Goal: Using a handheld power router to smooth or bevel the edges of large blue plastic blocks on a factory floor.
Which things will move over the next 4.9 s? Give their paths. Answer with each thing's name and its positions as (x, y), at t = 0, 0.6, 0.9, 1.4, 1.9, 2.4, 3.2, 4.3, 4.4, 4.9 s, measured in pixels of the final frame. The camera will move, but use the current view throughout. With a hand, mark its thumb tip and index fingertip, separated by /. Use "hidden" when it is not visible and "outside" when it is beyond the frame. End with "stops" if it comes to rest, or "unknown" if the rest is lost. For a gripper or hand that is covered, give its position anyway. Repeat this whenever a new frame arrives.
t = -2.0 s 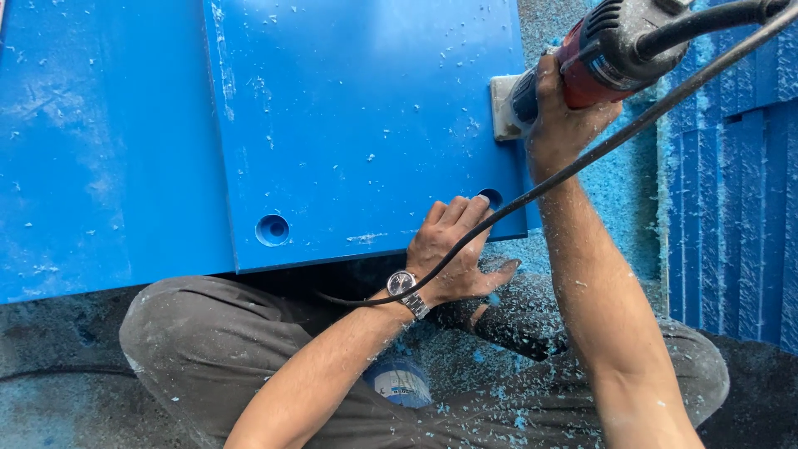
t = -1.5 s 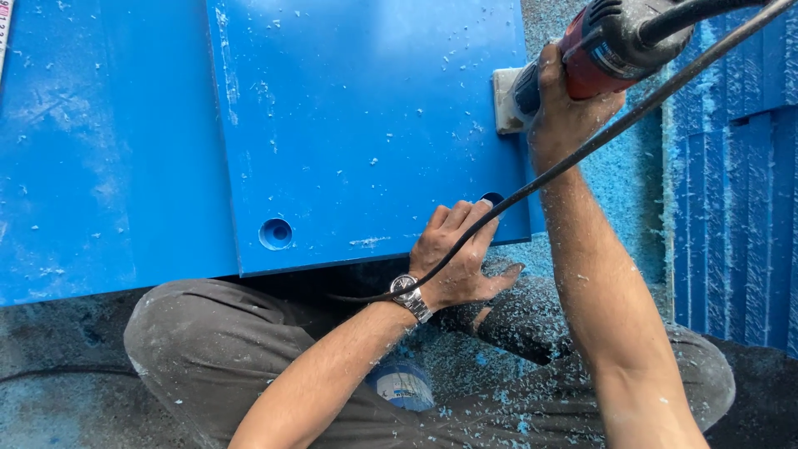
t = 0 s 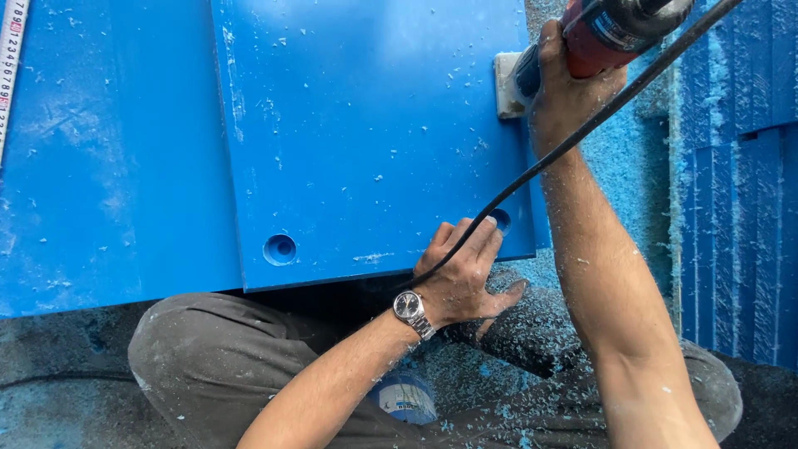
corded handheld power router: (598, 37) (598, 26) (597, 17) (594, 1) outside outside (607, 64) outside stops
left hand: (521, 289)/(496, 232) (521, 290)/(497, 233) (522, 291)/(496, 234) (523, 288)/(496, 232) (525, 285)/(495, 231) (525, 283)/(496, 231) (518, 273)/(498, 236) (528, 286)/(507, 264) (530, 287)/(508, 265) (531, 290)/(506, 272)
right hand: (544, 47)/(585, 30) (545, 30)/(588, 14) (546, 25)/(586, 7) (544, 14)/outside outside outside (551, 76)/(592, 58) (544, 6)/outside (544, 4)/outside (544, 0)/outside

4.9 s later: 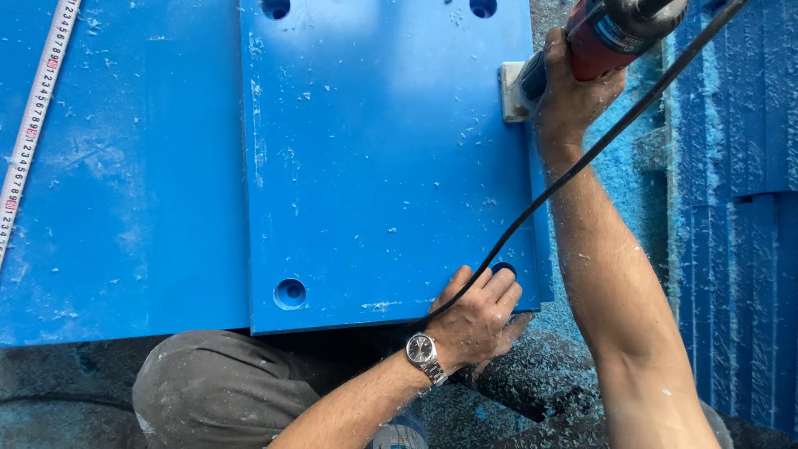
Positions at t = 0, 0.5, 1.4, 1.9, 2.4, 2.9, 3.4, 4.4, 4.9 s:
corded handheld power router: (598, 42) (597, 37) (594, 24) (592, 20) (591, 16) (583, 10) (576, 10) (547, 14) (602, 128)
blue plastic block with four holes: (388, 147) (388, 147) (388, 147) (388, 147) (388, 147) (388, 147) (388, 147) (388, 147) (379, 201)
left hand: (527, 319)/(504, 300) (528, 326)/(505, 308) (530, 336)/(507, 317) (533, 341)/(509, 325) (536, 349)/(512, 330) (537, 352)/(513, 335) (539, 357)/(516, 340) (541, 361)/(517, 346) (526, 354)/(503, 333)
right hand: (550, 51)/(583, 36) (551, 43)/(583, 30) (550, 30)/(587, 11) (553, 21)/(588, 5) (555, 20)/outside (558, 7)/outside outside outside (547, 130)/(578, 121)

